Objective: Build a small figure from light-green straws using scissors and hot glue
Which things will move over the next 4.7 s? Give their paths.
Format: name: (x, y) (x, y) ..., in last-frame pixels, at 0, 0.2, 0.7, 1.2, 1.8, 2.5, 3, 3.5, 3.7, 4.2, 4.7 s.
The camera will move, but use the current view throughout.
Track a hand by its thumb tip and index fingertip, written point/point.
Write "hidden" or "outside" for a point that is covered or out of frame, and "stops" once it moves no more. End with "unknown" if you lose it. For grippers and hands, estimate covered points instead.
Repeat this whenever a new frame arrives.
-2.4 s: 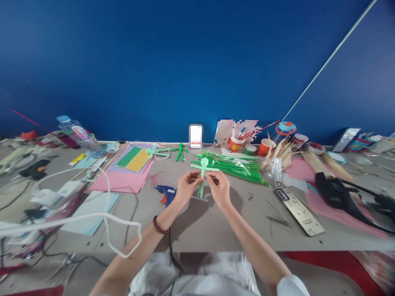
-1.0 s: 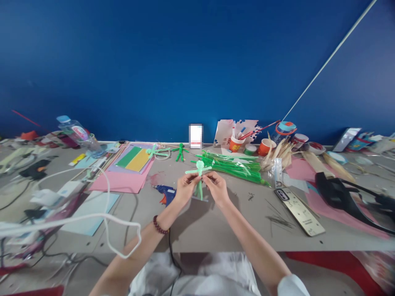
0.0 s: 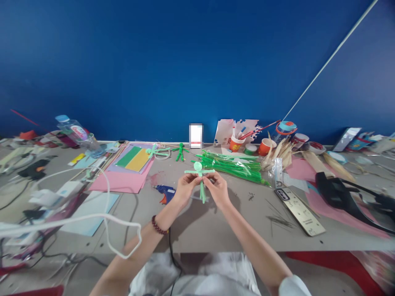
light-green stick figure: (201, 178) (201, 179) (203, 176) (197, 175) (196, 174) (194, 173) (196, 172) (195, 171) (196, 172) (196, 173) (196, 175)
light-green straw: hidden hidden hidden hidden hidden (231, 152) (232, 151) (238, 143) (238, 165) (218, 178) (220, 182)
left hand: (202, 178)/(199, 177) (202, 178)/(200, 178) (203, 179)/(203, 177) (200, 176)/(199, 175) (197, 173)/(197, 173) (195, 173)/(194, 170) (197, 174)/(195, 173) (196, 173)/(196, 169) (198, 175)/(197, 168) (198, 176)/(196, 171) (194, 171)/(195, 173)
right hand: (204, 178)/(204, 180) (204, 178)/(204, 178) (205, 178)/(206, 176) (216, 170)/(216, 172) (230, 149)/(226, 148) (221, 152)/(218, 150) (221, 147)/(217, 147) (219, 138)/(218, 140) (221, 153)/(214, 150) (208, 174)/(204, 173) (208, 176)/(204, 176)

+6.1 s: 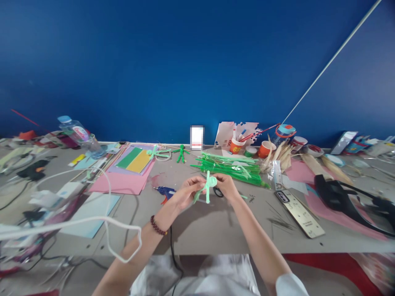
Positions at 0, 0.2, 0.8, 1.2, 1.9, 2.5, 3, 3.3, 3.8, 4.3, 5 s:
light-green stick figure: (206, 186) (209, 193) (210, 197) (205, 183) (200, 180) (208, 198) (199, 180) (197, 178) (198, 178) (198, 179) (208, 189)
light-green straw: (226, 188) (227, 187) (227, 175) (221, 178) (223, 202) (223, 177) (222, 188) (222, 195) (220, 197) (221, 197) (224, 186)
left hand: (205, 185)/(204, 185) (209, 192)/(208, 187) (213, 200)/(213, 190) (205, 186)/(204, 181) (199, 179)/(199, 174) (210, 198)/(208, 193) (201, 182)/(198, 177) (197, 176)/(195, 173) (198, 176)/(196, 174) (201, 178)/(197, 177) (208, 190)/(206, 190)
right hand: (210, 179)/(209, 182) (211, 182)/(211, 183) (212, 181)/(212, 182) (206, 177)/(206, 182) (208, 190)/(207, 194) (210, 182)/(211, 184) (201, 182)/(202, 185) (205, 189)/(201, 192) (209, 189)/(206, 190) (210, 188)/(207, 190) (215, 181)/(214, 184)

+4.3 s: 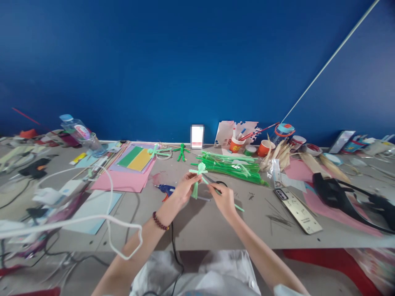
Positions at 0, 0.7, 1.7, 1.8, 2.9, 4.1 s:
light-green stick figure: (199, 177) (209, 187) (200, 174) (195, 175) (193, 176) (199, 178)
light-green straw: (221, 195) (224, 184) (223, 184) (219, 188) (216, 190) (211, 183)
left hand: (202, 176)/(198, 176) (209, 188)/(206, 188) (198, 177)/(197, 171) (198, 175)/(197, 172) (196, 172)/(195, 174) unknown
right hand: (211, 186)/(207, 188) (215, 180)/(214, 182) (201, 180)/(199, 184) (203, 183)/(201, 187) (207, 186)/(203, 185) (201, 177)/(199, 178)

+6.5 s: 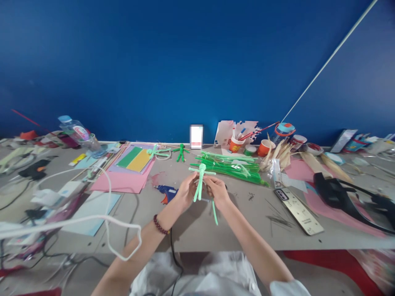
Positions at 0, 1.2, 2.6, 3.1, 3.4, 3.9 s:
left hand: (199, 172)/(203, 177) (197, 178)/(202, 174) (204, 178)/(202, 174) stops

